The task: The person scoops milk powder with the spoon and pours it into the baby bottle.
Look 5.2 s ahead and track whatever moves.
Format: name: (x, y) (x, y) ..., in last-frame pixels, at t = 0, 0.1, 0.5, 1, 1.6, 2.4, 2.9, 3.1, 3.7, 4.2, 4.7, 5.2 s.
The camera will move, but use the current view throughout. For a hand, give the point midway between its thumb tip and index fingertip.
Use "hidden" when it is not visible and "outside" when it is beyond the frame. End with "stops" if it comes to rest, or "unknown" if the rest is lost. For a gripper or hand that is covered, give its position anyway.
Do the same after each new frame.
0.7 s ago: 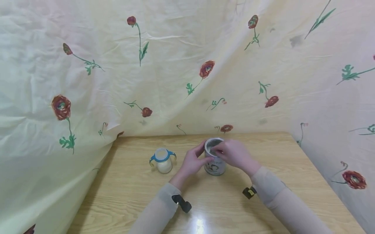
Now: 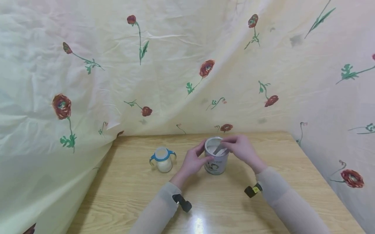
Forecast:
small metal measuring spoon: (220, 148) (221, 147) (223, 147) (224, 146) (225, 145) (224, 144) (224, 143) (224, 144) (225, 143) (224, 144) (223, 138) (206, 135)
left hand: (217, 147) (217, 147) (217, 147) (218, 147) (217, 147) (217, 147) (217, 147) (217, 147) (217, 147) (215, 147) (200, 145) (174, 146)
right hand: (227, 143) (231, 141) (239, 142) (242, 142) (243, 142) (243, 142) (243, 142) (243, 142) (242, 143) (242, 142) (241, 137) (224, 134)

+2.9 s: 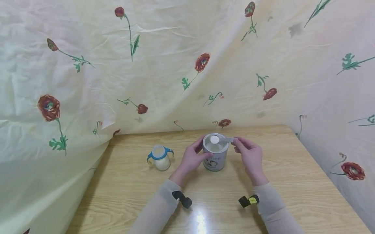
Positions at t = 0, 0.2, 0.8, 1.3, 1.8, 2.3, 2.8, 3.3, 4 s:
small metal measuring spoon: (223, 140) (223, 140) (223, 140) (222, 140) (221, 135) (203, 132) (181, 134) (167, 139) (166, 144)
left hand: (215, 143) (215, 144) (215, 144) (213, 144) (198, 142) (171, 145) (159, 151) (160, 152) (161, 153)
right hand: (241, 138) (241, 138) (241, 139) (240, 138) (239, 134) (222, 131) (200, 132) (185, 137) (182, 142)

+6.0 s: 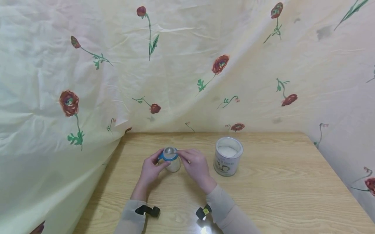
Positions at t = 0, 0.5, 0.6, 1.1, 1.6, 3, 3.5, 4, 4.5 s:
small metal measuring spoon: (175, 153) (175, 153) (175, 153) (175, 152) (176, 153) (196, 143) (228, 140) (232, 151) (230, 151)
right hand: (184, 154) (184, 153) (183, 153) (183, 154) (185, 152) (214, 143) (247, 140) (243, 147) (238, 149)

